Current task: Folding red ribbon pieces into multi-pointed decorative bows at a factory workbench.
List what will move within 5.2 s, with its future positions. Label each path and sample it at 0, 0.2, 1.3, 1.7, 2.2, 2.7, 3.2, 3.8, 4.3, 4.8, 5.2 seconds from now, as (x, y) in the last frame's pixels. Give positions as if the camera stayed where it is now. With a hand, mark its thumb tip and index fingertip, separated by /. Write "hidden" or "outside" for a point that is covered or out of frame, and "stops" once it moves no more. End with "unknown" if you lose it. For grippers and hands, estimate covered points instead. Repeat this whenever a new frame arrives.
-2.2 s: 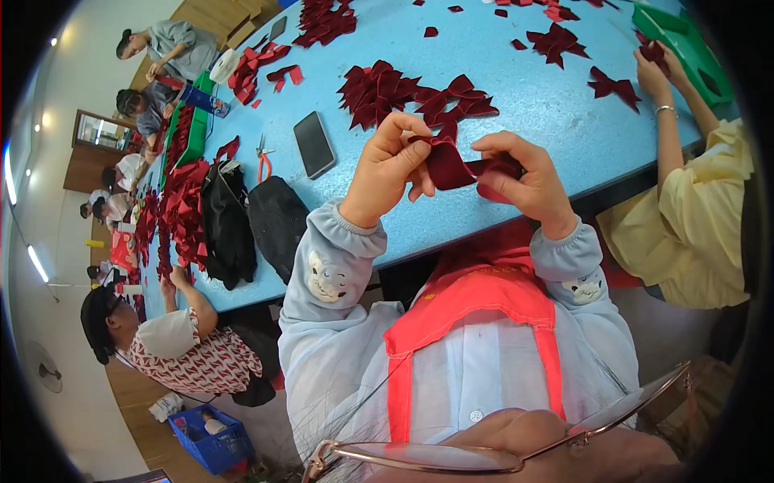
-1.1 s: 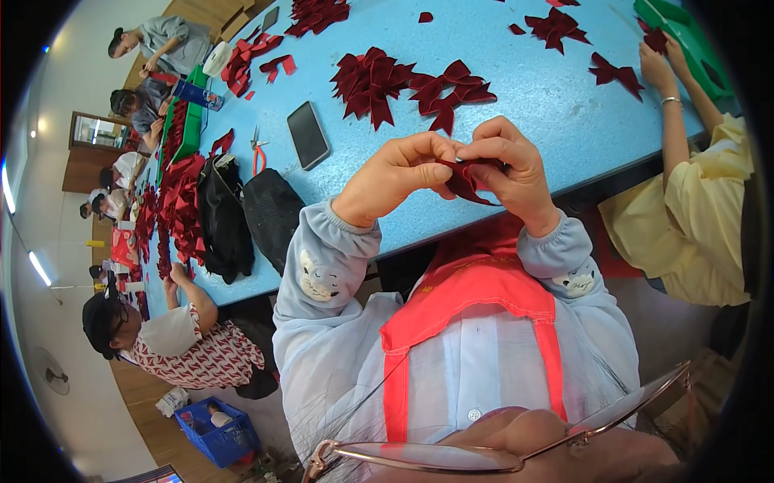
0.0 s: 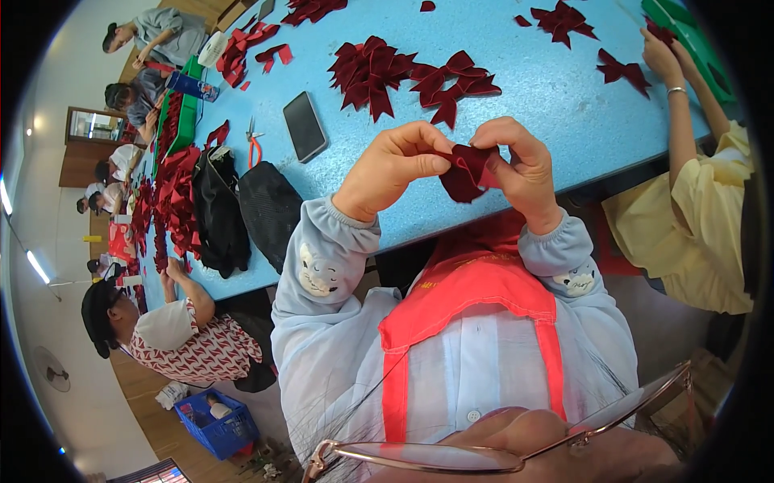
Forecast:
dark red velvet ribbon strip: (466, 171) (468, 170) (445, 164) (438, 162) (444, 170) (448, 180) (459, 188) (457, 183) (453, 176) (452, 174) (449, 182)
left hand: (449, 166)/(450, 153) (455, 172)/(457, 160) (427, 148)/(440, 139) (417, 147)/(429, 141) (422, 154)/(431, 142) (433, 167)/(439, 156) (444, 175)/(446, 160) (443, 172)/(441, 163) (440, 169)/(442, 160) (440, 165)/(441, 156) (437, 176)/(438, 165)
right hand: (492, 157)/(484, 147) (488, 155)/(480, 146) (466, 154)/(461, 147) (466, 155)/(459, 146) (463, 155)/(455, 142) (467, 155)/(462, 147) (467, 160)/(460, 160) (469, 167)/(466, 158) (477, 178)/(461, 165) (481, 178)/(471, 165) (474, 175)/(462, 167)

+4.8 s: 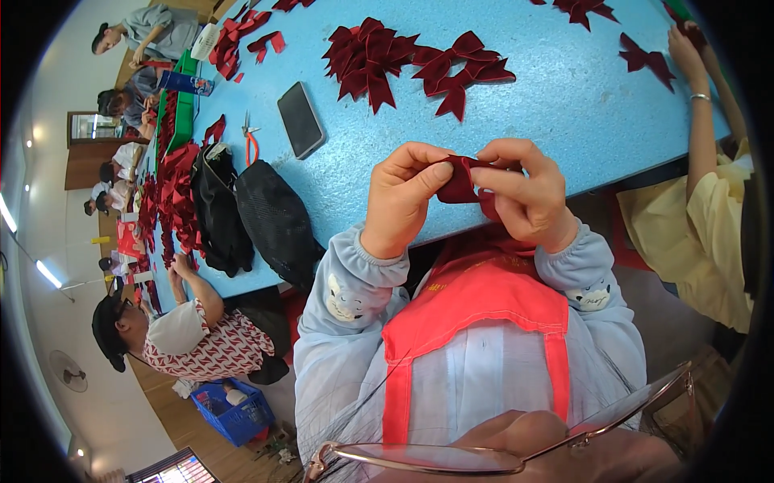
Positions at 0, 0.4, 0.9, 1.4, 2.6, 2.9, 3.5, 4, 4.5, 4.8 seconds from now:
dark red velvet ribbon strip: (460, 180) (457, 190) (432, 181) (431, 165) (434, 150) (438, 142) (450, 77) (459, 77) (465, 104) (479, 125)
left hand: (447, 170)/(447, 159) (443, 184)/(444, 172) (417, 173)/(413, 161) (415, 157)/(409, 148) (414, 156)/(416, 146) (420, 148)/(423, 141) (442, 49)/(440, 50) (449, 54)/(454, 48) (463, 67)/(464, 59) (494, 89)/(495, 70)
right hand: (494, 185)/(482, 172) (485, 181)/(471, 171) (464, 165)/(452, 147) (447, 153)/(450, 142) (465, 162)/(457, 158) (467, 148)/(459, 146) (466, 88)/(459, 68) (478, 104)/(467, 71) (501, 92)/(497, 54) (499, 100)/(488, 89)

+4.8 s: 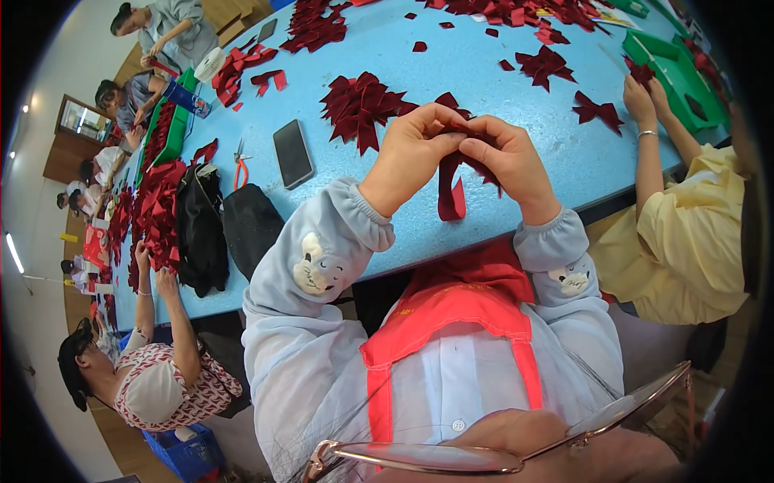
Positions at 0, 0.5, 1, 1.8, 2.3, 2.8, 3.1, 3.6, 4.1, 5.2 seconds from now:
dark red velvet ribbon strip: (451, 163) (508, 131) (526, 141) (485, 189) (484, 176) (505, 181) (505, 184) (527, 175) (536, 169) (520, 141)
left hand: (464, 135)/(467, 121) (509, 159)/(510, 147) (504, 175)/(513, 170) (488, 164)/(501, 150) (480, 141)/(489, 111) (507, 190)/(491, 208) (503, 189)/(501, 192) (527, 168)/(532, 167) (536, 171)/(542, 166) (508, 157)/(507, 139)
right hand: (468, 143)/(460, 135) (526, 122)/(520, 120) (542, 130)/(538, 130) (492, 224)/(486, 218) (492, 226)/(487, 219) (498, 228)/(495, 220) (515, 227)/(513, 219) (526, 202)/(527, 199) (526, 189)/(524, 176) (544, 138)/(540, 125)

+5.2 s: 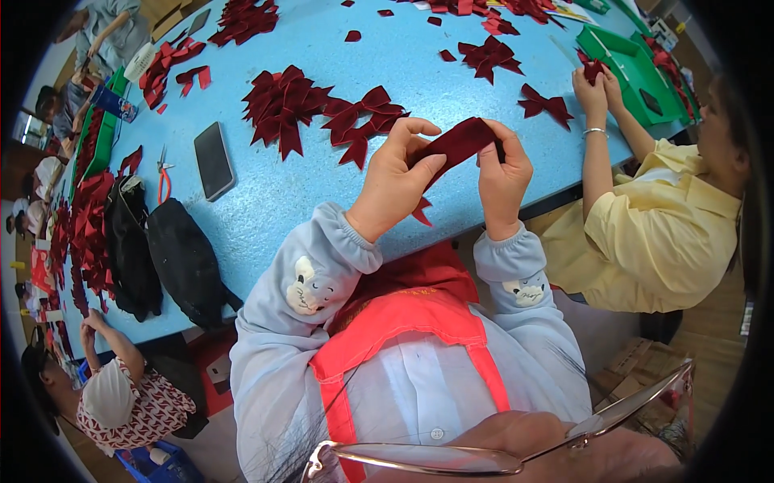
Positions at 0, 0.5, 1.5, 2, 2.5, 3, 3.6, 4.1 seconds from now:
dark red velvet ribbon strip: (460, 141) (455, 132) (434, 145) (424, 144) (417, 160) (403, 187) (401, 177) (407, 159)
left hand: (446, 161)/(445, 139) (434, 134)/(432, 125) (410, 164)/(425, 144) (397, 138)/(403, 134) (394, 171)/(394, 161) (394, 197)/(390, 201) (387, 157)/(385, 161) (399, 161)/(388, 141)
right hand: (487, 138)/(484, 123) (464, 134)/(462, 123) (452, 141)/(445, 134) (435, 148)/(430, 144) (435, 161)/(431, 151) (429, 174)/(421, 162) (413, 180)/(411, 169) (419, 162)/(415, 156)

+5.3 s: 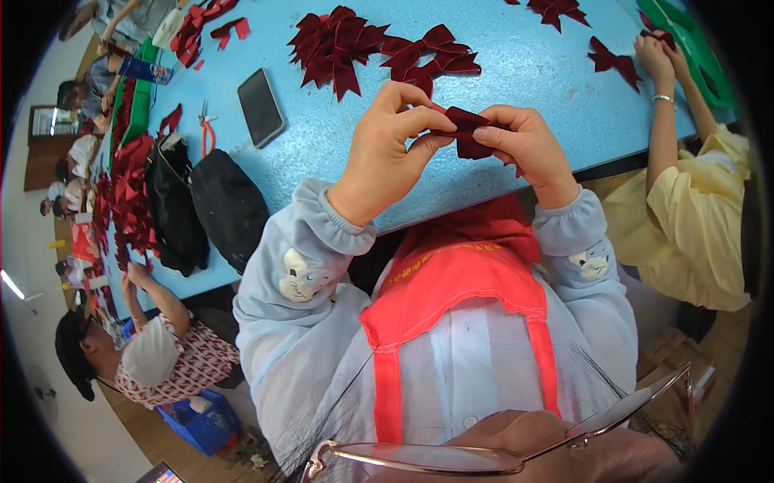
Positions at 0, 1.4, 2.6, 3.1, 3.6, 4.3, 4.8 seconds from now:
dark red velvet ribbon strip: (468, 132) (454, 164) (448, 161) (462, 161) (459, 158) (459, 155) (455, 141)
left hand: (444, 136)/(451, 118) (419, 183)/(448, 178) (418, 182)/(444, 175) (435, 177)/(460, 164) (431, 180)/(445, 163) (437, 173)/(456, 160) (432, 153)/(452, 143)
right hand: (482, 131)/(475, 129) (461, 154)/(455, 159) (455, 151)/(453, 163) (458, 147)/(449, 153) (476, 152)/(470, 143) (473, 159)/(471, 163) (471, 155)/(466, 149)

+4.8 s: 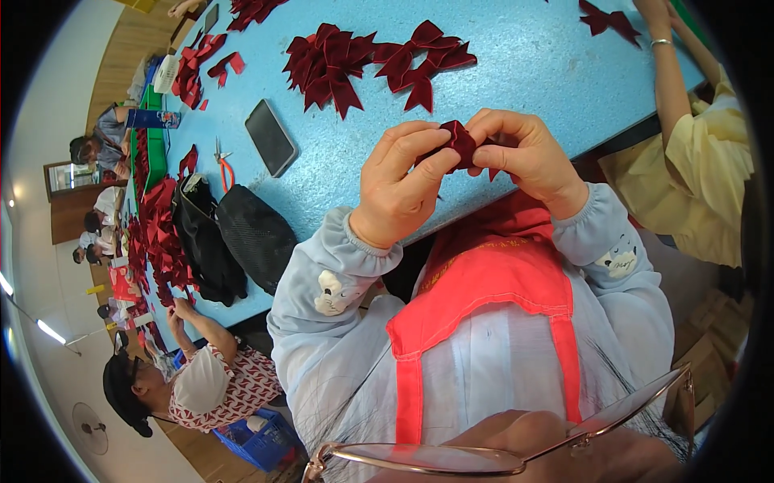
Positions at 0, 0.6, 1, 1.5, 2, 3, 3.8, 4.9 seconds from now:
dark red velvet ribbon strip: (460, 145) (476, 157) (476, 157) (477, 164) (476, 169) (476, 165) (471, 125) (449, 151)
left hand: (439, 162)/(455, 150) (458, 167)/(467, 153) (453, 173)/(465, 153) (457, 166)/(467, 162) (455, 179)/(470, 171) (460, 171)/(471, 162) (451, 148)/(444, 130) (434, 155)/(436, 143)
right hand: (479, 157)/(473, 151) (487, 142)/(477, 148) (485, 143)/(476, 145) (488, 150)/(482, 153) (486, 160)/(480, 158) (488, 161)/(485, 155) (493, 114)/(486, 115) (482, 143)/(472, 141)

